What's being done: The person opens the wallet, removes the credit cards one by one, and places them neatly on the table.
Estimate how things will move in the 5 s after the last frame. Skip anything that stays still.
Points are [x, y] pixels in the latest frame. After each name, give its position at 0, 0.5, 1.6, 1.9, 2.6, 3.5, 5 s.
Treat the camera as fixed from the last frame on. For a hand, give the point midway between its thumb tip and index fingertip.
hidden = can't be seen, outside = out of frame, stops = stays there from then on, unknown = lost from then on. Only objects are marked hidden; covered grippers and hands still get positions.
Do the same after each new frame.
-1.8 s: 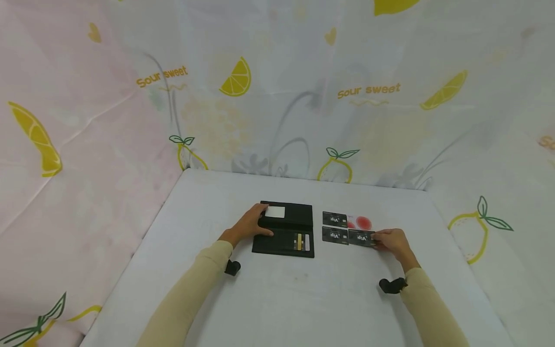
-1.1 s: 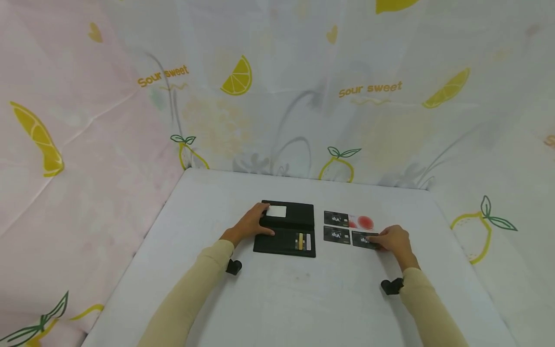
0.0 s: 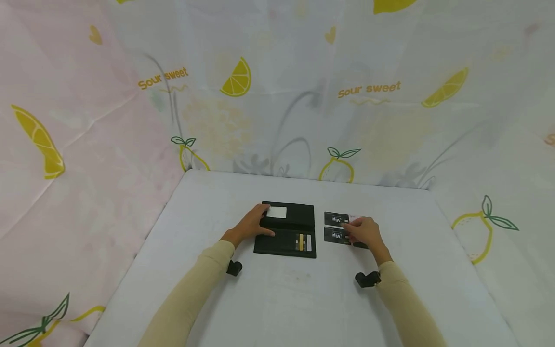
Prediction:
right hand: [341, 228] [319, 232] [308, 233] [309, 233] [308, 233] [305, 235] [311, 238]

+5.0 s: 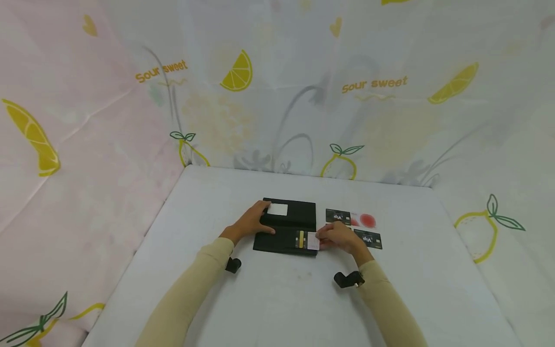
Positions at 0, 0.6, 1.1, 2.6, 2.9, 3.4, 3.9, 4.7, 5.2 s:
pale pink floral card: [314, 241] [315, 241] [327, 242] [341, 251] [340, 250] [339, 250] [339, 250] [334, 253] [334, 253]
right hand: [312, 237] [313, 237] [334, 241] [346, 250] [345, 250] [345, 251] [344, 250] [305, 236] [305, 236]

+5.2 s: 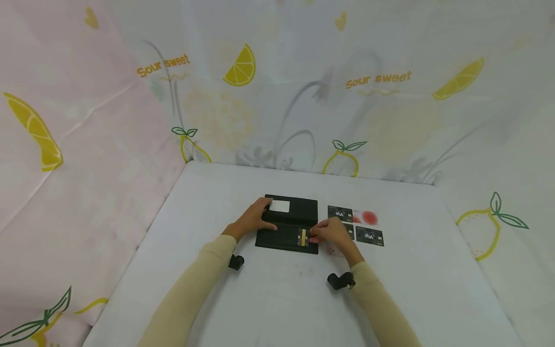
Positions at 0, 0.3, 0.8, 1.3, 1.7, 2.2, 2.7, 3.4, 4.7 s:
black VIP card: [307, 238] [307, 238] [307, 237] [307, 237] [307, 237] [309, 237] [313, 237] [314, 238] [353, 241]
right hand: [307, 232] [306, 231] [305, 230] [303, 230] [304, 231] [304, 231] [315, 232] [314, 235] [362, 240]

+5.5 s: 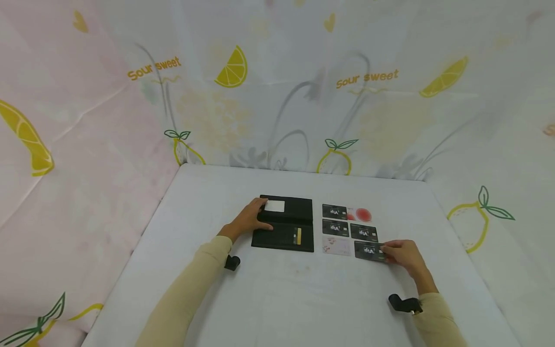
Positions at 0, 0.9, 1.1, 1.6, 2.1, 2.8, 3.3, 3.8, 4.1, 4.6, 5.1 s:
right hand: [379, 250] [374, 250] [372, 252] [368, 244] [334, 229] [302, 229] [300, 228] [297, 228] [295, 229] [294, 231] [300, 230]

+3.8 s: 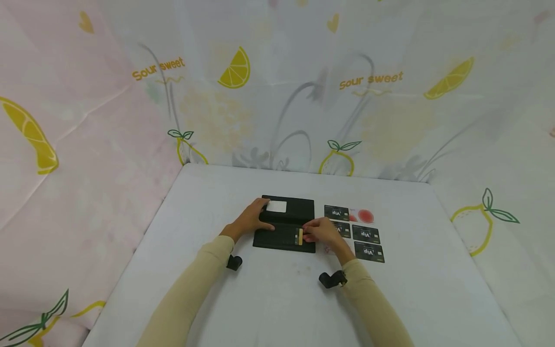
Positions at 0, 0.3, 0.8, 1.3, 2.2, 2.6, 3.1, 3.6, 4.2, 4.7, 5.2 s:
gold card: [301, 237] [301, 236] [300, 238] [303, 236] [307, 236] [308, 236] [313, 235] [335, 231] [369, 231] [396, 236] [396, 238]
right hand: [299, 229] [297, 229] [296, 231] [302, 231] [306, 237] [308, 231] [317, 229] [343, 226] [378, 225] [405, 232] [406, 235]

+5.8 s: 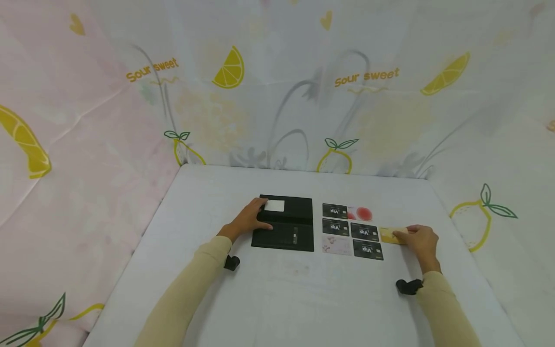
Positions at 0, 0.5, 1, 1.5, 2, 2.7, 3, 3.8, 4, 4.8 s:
black VIP card: [295, 235] [295, 235] [295, 235] [295, 235] [295, 235] [295, 237] [295, 237] [300, 235] [300, 234] [334, 232]
right hand: [399, 233] [396, 230] [354, 214] [306, 220] [295, 230] [291, 231] [290, 231] [303, 230] [303, 230] [342, 227]

